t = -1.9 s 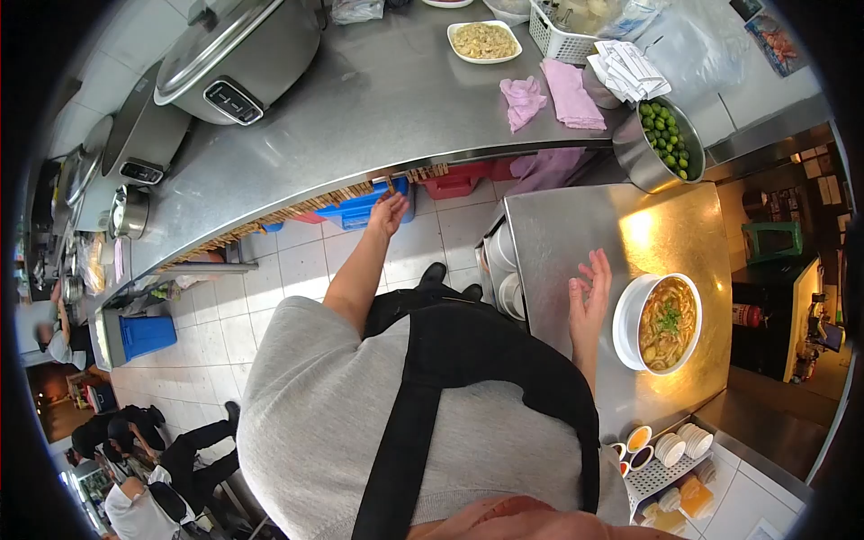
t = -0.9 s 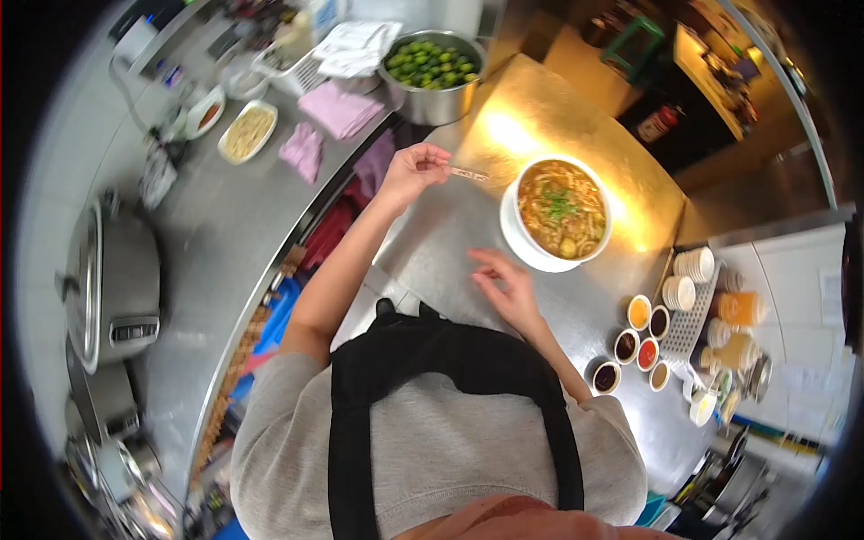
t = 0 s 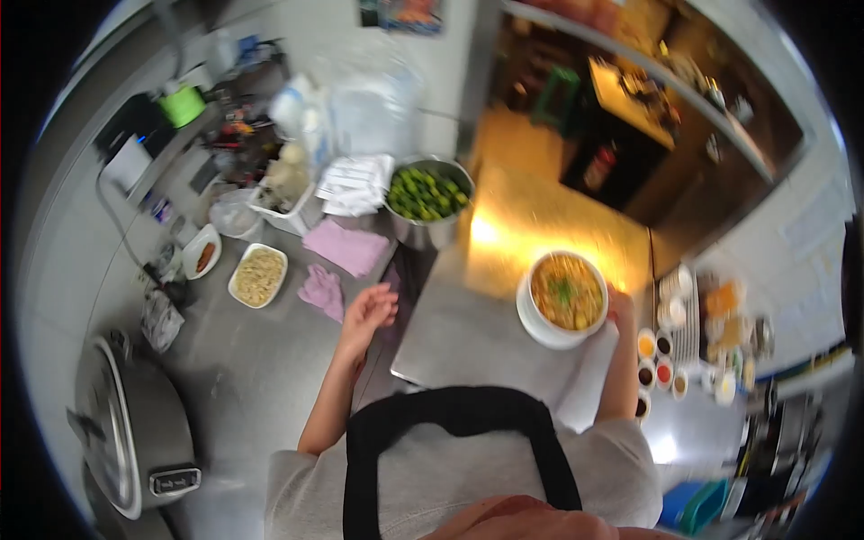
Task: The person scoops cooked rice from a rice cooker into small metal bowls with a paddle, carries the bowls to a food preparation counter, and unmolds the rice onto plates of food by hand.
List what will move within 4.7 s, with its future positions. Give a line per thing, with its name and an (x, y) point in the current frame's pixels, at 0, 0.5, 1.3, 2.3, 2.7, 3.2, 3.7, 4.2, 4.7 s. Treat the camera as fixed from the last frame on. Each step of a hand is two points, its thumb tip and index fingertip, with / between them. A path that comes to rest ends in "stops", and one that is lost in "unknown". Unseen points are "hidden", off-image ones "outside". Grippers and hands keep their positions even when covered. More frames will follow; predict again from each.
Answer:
left hand: (388, 305)/(387, 287) (304, 323)/(301, 307) (294, 311)/(292, 299) (284, 339)/(279, 324) (322, 471)/(311, 462) outside outside unknown
right hand: (607, 281)/(606, 288) outside outside outside (323, 59)/(330, 56) (167, 490)/(144, 490) (84, 412)/(73, 391) unknown

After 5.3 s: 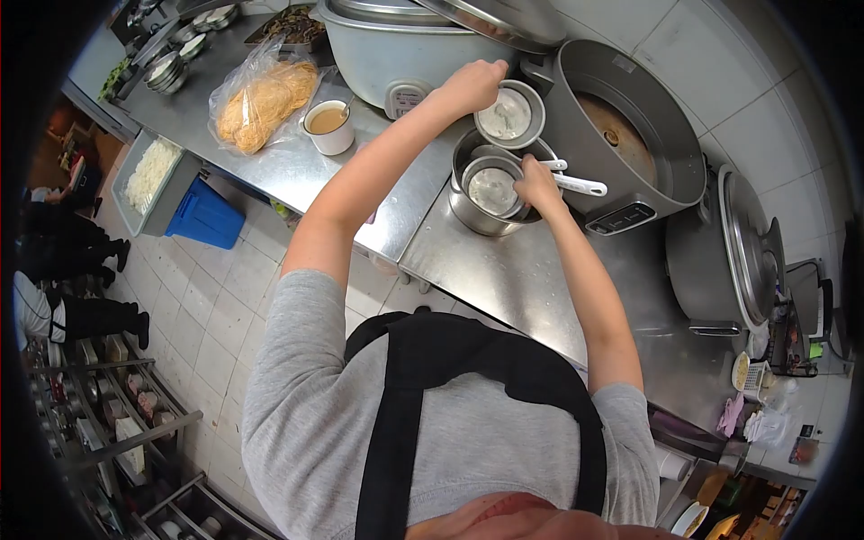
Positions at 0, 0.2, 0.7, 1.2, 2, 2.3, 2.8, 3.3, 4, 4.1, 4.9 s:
small metal rice bowl: (509, 113) (509, 115) (503, 119) (518, 178) (488, 185) (492, 167) (496, 174) (503, 161) (524, 153) (525, 148) (511, 153)
folded pink cloth: (364, 169) (364, 169) (364, 169) (364, 169) (364, 169) (364, 169) (364, 169) (364, 169) (513, 262) (548, 233) (395, 182)
metal measuring cup with white handle: (491, 186) (496, 188) (493, 189) (508, 191) (497, 196) (495, 186) (502, 186) (489, 183) stops
left hand: (490, 81)/(497, 75) (492, 82)/(500, 75) (490, 90)/(497, 81) (504, 132)/(509, 129) (485, 152)/(491, 147) (488, 142)/(496, 135) (499, 150)/(522, 148) (499, 145)/(511, 111) (515, 299)/(517, 263) (554, 261)/(555, 229) (410, 204)/(407, 176)
right hand: (524, 182)/(525, 170) (530, 176)/(529, 162) (517, 181)/(516, 171) (544, 169)/(538, 154) (538, 169)/(538, 155) (435, 233)/(430, 226) (360, 201)/(359, 186) (529, 152)/(533, 126) (561, 151)/(557, 128) (562, 149)/(557, 126) (535, 136)/(541, 123)

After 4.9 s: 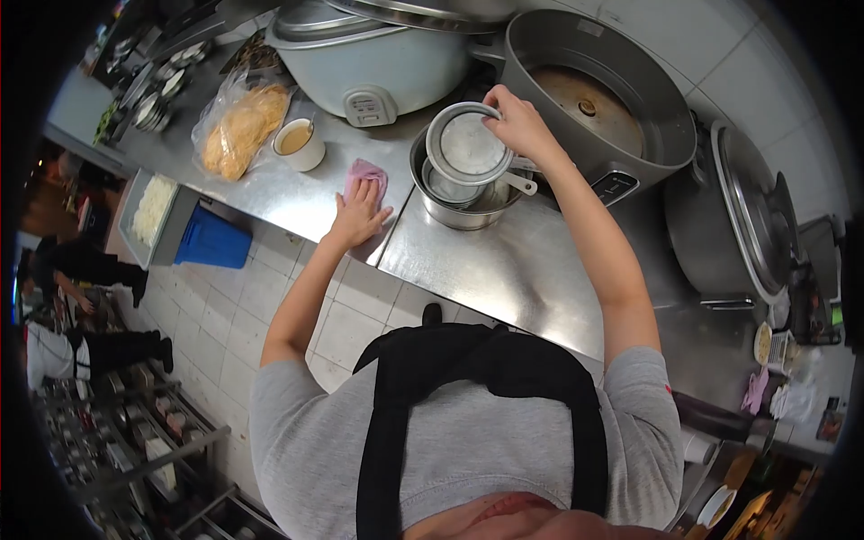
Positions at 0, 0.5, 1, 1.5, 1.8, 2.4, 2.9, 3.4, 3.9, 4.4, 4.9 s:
small metal rice bowl: (470, 142) (454, 139) (433, 137) (575, 298) (576, 301) (526, 304) (637, 292) (710, 228) (710, 192) (714, 194) (718, 196)
white rice paddle: hidden hidden (508, 194) (793, 185) (805, 159) (621, 37) (670, 66) (750, 160) (735, 164) (732, 189) (751, 244)
steel rice cooker lid with dark handle: (753, 209) (753, 209) (753, 209) (752, 208) (764, 201) (607, 75) (590, 95) stops
folded pink cloth: (365, 189) (359, 206) stops
left hand: (381, 208)/(375, 181) (411, 131)/(414, 108) (407, 148)/(395, 114) (528, 297)/(580, 263) (534, 300)/(572, 271) (480, 316)/(509, 278) (616, 291)/(632, 266) (705, 231)/(704, 209) (709, 190)/(702, 170) unknown
right hand: (487, 120)/(492, 105) (514, 177)/(516, 166) (560, 234)/(549, 208) (789, 206)/(789, 193) (798, 199)/(801, 175) (643, 73)/(635, 30) (672, 102)/(669, 90) (754, 164)/(753, 156) (737, 162)/(737, 159) (734, 190)/(732, 183) (750, 240)/(752, 240)

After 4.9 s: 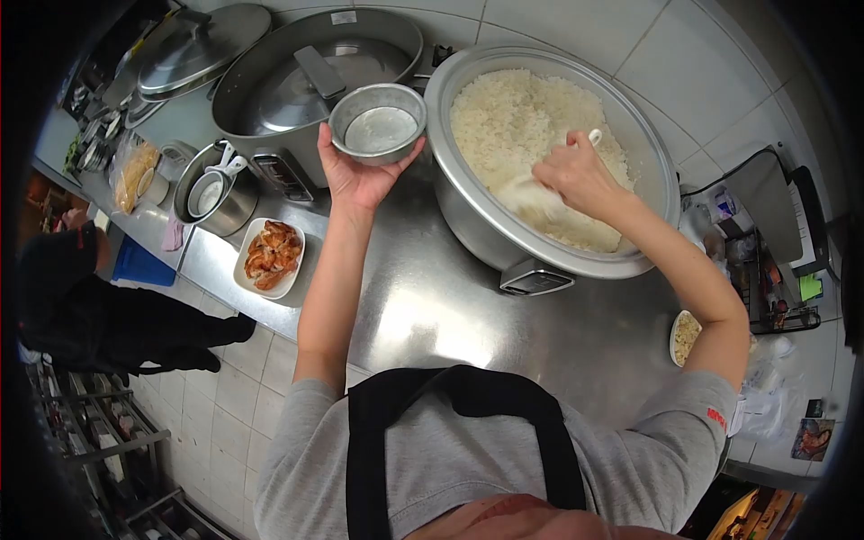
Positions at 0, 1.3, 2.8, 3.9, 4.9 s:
small metal rice bowl: (378, 124) (466, 78) (487, 84) (503, 98) (479, 82)
white rice paddle: (547, 182) (593, 96) (582, 200) (567, 80) (555, 98)
left hand: (323, 124)/(374, 100) (426, 60)/(452, 56) (472, 69)/(466, 57) (482, 59)/(497, 68) (446, 49)/(476, 57)
right hand: (542, 176)/(548, 174) (597, 96)/(596, 93) (592, 206)/(577, 183) (589, 96)/(561, 66) (542, 101)/(535, 96)

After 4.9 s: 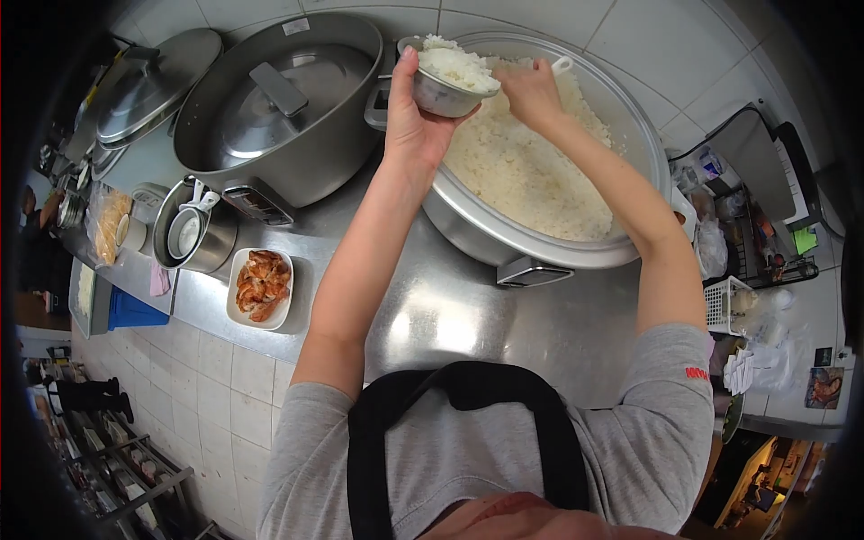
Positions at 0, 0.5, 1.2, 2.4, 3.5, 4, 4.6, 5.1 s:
small metal rice bowl: (450, 78) (456, 81) (452, 80) (463, 95) (455, 87) (455, 86) (457, 92) (459, 99)
white rice paddle: (529, 81) (525, 143) (533, 200) (486, 74) (496, 168) (546, 141) (482, 80) (480, 83)
left hand: (410, 49)/(441, 51) (420, 51)/(446, 51) (427, 52)/(443, 52) (428, 48)/(464, 57) (419, 55)/(445, 52) (418, 53)/(441, 49) (429, 51)/(454, 53) (435, 55)/(461, 54)
right hand: (515, 85)/(507, 82) (502, 159)/(498, 157) (533, 210)/(528, 208) (521, 121)/(488, 68) (498, 177)/(507, 170) (560, 154)/(559, 157) (514, 103)/(499, 70) (533, 125)/(513, 72)

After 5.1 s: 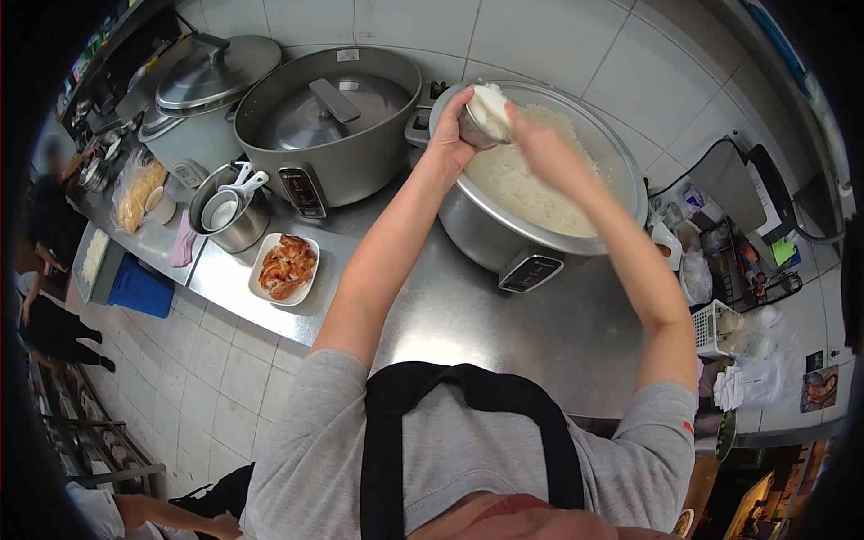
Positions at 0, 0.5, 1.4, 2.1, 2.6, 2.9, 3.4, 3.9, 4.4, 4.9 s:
small metal rice bowl: (483, 117) (468, 111) (483, 120) (489, 119) (485, 114) (491, 115) (386, 251) (397, 281) stops
white rice paddle: (497, 112) (479, 108) (494, 114) (501, 113) (504, 112) (512, 120) (507, 233) (523, 276) (567, 343) (585, 335)
left hand: (469, 88)/(485, 91) (441, 84)/(466, 86) (468, 89)/(486, 92) (477, 90)/(496, 94) (452, 83)/(489, 87) (457, 87)/(497, 90) (354, 241)/(378, 229) (211, 186)/(212, 181) (231, 187)/(221, 181) (212, 189)/(205, 177)
right hand: (533, 145)/(521, 106) (484, 128)/(484, 107) (521, 102)/(509, 97) (519, 117)/(514, 110) (511, 135)/(510, 105) (517, 153)/(515, 120) (516, 243)/(505, 202) (525, 302)/(537, 270) (557, 361)/(576, 337) (578, 352)/(595, 326)

